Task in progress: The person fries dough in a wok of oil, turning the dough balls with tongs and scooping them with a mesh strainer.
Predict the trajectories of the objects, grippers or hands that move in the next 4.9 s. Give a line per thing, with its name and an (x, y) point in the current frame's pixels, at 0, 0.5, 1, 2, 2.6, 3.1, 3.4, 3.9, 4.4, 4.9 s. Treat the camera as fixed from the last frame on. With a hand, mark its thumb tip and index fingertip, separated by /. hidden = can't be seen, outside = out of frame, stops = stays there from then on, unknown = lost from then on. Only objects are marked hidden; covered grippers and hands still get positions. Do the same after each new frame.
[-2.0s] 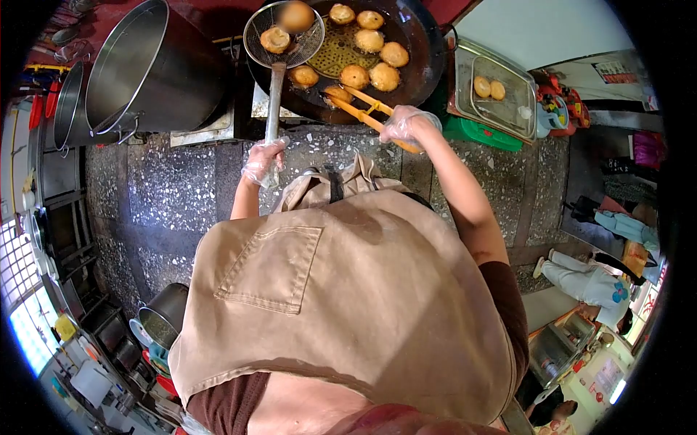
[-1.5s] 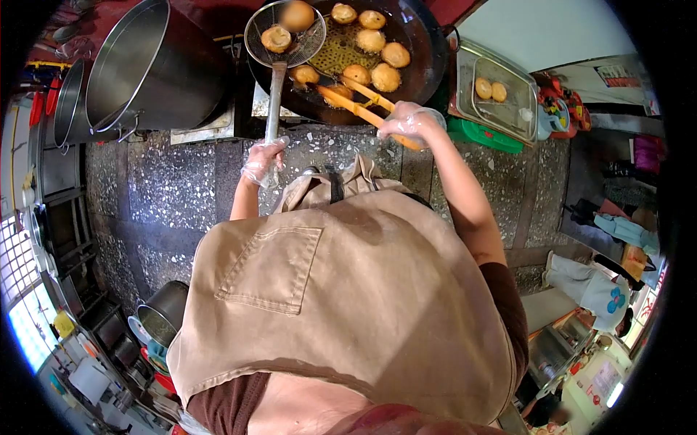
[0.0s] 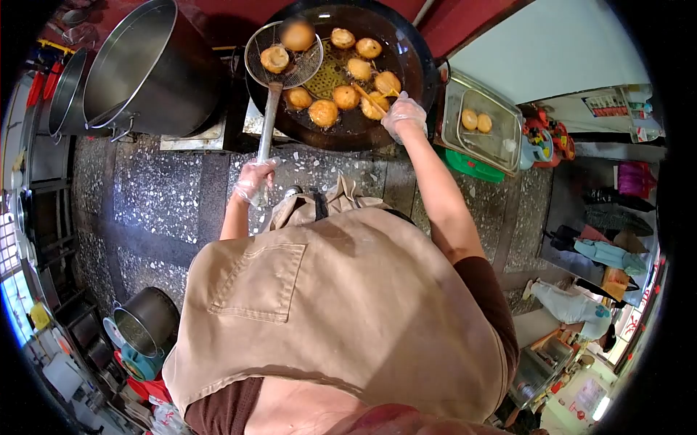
metal mesh strainer: (278, 76) (277, 77) (279, 77) (285, 78) (283, 79) (290, 86) (286, 88) (285, 88) stops
wooden tongs: (381, 102) (390, 101) (408, 116) (405, 136) (406, 130) (358, 75) (349, 63) (344, 63) stops
fried dough ball with a dent: (274, 59) (275, 60) (277, 59) (281, 60) (279, 61) (289, 67) (284, 67) (284, 67) (282, 68) (278, 70)
golden fried dough ball: (297, 36) (297, 37) (300, 38) (304, 38) (301, 39) (313, 46) (310, 45) (309, 45) stops
left hand: (276, 161)/(273, 171) (276, 162)/(275, 171) (277, 163)/(274, 172) (285, 162)/(283, 169) (287, 162)/(285, 171) (280, 172)/(275, 182) (281, 173)/(277, 184) (283, 175)/(281, 181) stops
right hand: (388, 116)/(405, 98) (389, 116)/(397, 118) (404, 149)/(406, 141) (396, 174)/(432, 150) (394, 170)/(429, 147) (376, 101)/(382, 64) (372, 92)/(373, 59) (369, 96)/(371, 63) stops

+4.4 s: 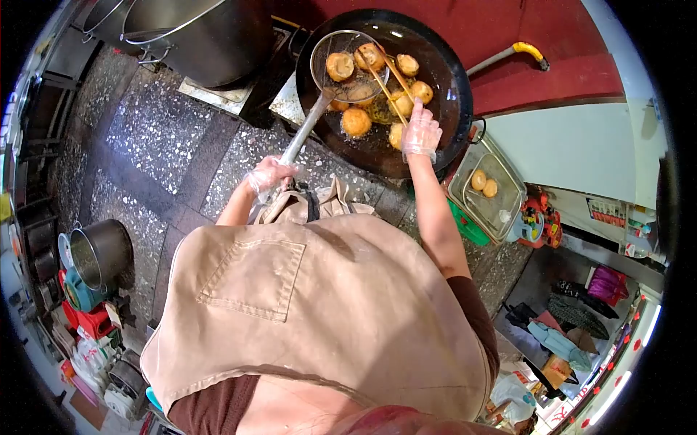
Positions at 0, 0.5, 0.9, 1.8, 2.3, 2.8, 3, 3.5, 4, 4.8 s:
metal mesh strainer: (332, 88) (329, 89) (328, 91) (330, 95) (332, 94) (335, 91) (333, 81) (329, 69) stops
wooden tongs: (394, 87) (394, 87) (389, 89) (391, 93) (389, 93) (447, 89) (482, 145) (456, 177) (438, 173) (416, 161)
fried dough ball with a dent: (340, 66) (336, 67) (334, 68) (338, 73) (339, 72) (343, 69) (339, 60) (334, 48) stops
golden fried dough ball: (369, 58) (366, 57) (364, 56) (367, 62) (368, 61) (373, 60) (370, 53) (363, 43) stops
left hand: (299, 171)/(292, 174) (301, 169)/(294, 177) (300, 170)/(293, 179) (300, 170)/(294, 179) (299, 174)/(298, 181) (298, 175)/(300, 177) (297, 170)/(295, 173) (299, 150)/(292, 156) stops
right hand: (409, 126)/(420, 98) (407, 128)/(418, 100) (399, 131)/(416, 101) (399, 127)/(412, 101) (396, 128)/(408, 104) (423, 117)/(451, 106) (462, 156)/(458, 153) (443, 193)/(433, 185) (425, 191)/(416, 185) (400, 184)/(411, 175)

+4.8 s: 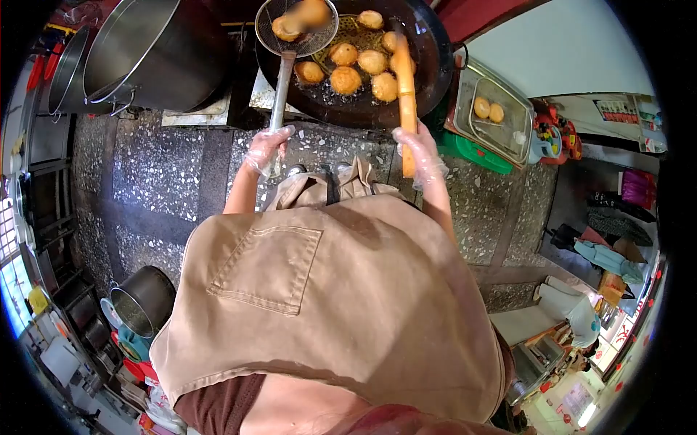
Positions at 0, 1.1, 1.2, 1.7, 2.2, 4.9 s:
wooden tongs: (406, 103) (425, 107) (426, 108) (423, 108) (419, 107) hidden
left hand: (291, 130)/(284, 143) (298, 131)/(293, 143) (298, 133)/(293, 144) (291, 147)/(285, 152) stops
right hand: (398, 131)/(407, 119) (422, 135)/(405, 122) stops

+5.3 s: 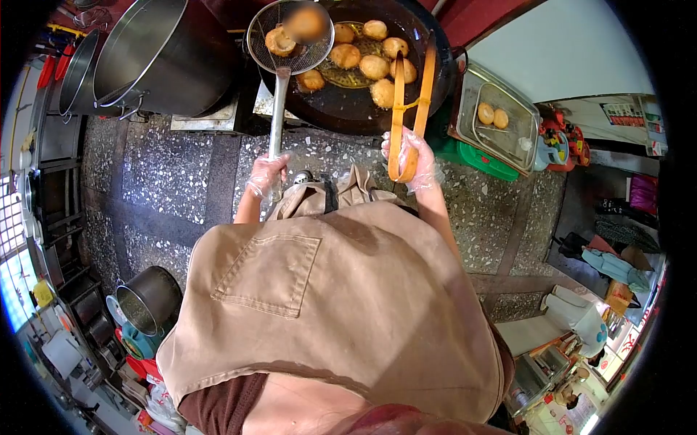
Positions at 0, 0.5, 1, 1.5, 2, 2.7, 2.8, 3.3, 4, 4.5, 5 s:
wooden tongs: (411, 111) (409, 109) (409, 108) (411, 107) (412, 108) (427, 112) (425, 112) (417, 111) (339, 49) (335, 56) (383, 117)
golden fried dough ball: (306, 24) (306, 24) (307, 24) (305, 24) (305, 23) (305, 23) (305, 23) (307, 24) (307, 22) (306, 32) (347, 92)
right hand: (409, 134)/(397, 128) (408, 133)/(395, 127) (409, 131)/(397, 126) (411, 130)/(398, 126) (412, 131)/(399, 127) (427, 130)/(413, 127) (424, 131)/(409, 128) (414, 133)/(401, 129) (354, 85)/(376, 55) (344, 89)/(361, 65) (399, 144)/(406, 119)

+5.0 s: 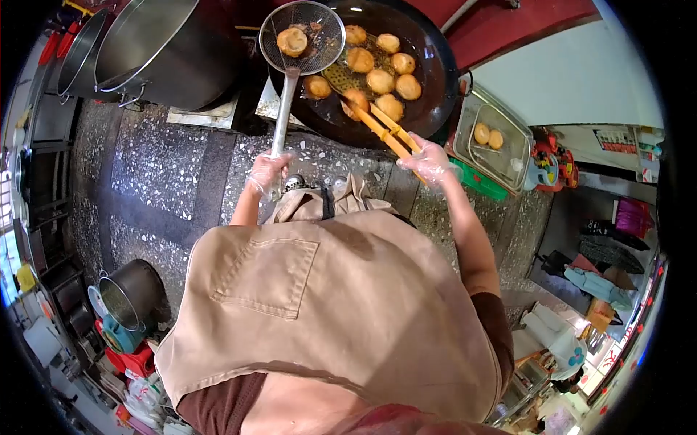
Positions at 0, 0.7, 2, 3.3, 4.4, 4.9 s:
metal mesh strainer: (295, 63) (296, 62) (297, 62) (299, 61) (307, 87) (318, 92)
wooden tongs: (388, 132) (390, 133) (385, 136) (384, 137) (363, 143) (364, 143)
fried dough ball with a dent: (292, 41) (294, 42) (296, 41) (296, 42) (313, 64) (327, 71)
golden fried dough ball: (355, 103) (355, 116) (354, 116) (353, 117) (336, 112) (339, 111)
left hand: (292, 155)/(289, 160) (291, 154)/(289, 157) (291, 154)/(287, 158) (291, 153)/(288, 157) (277, 178)/(269, 181) (273, 185)/(264, 186)
right hand: (402, 160)/(409, 135) (410, 161)/(418, 129) (405, 165)/(415, 135) (403, 167)/(413, 136) (377, 173)/(391, 141) (378, 175)/(391, 146)

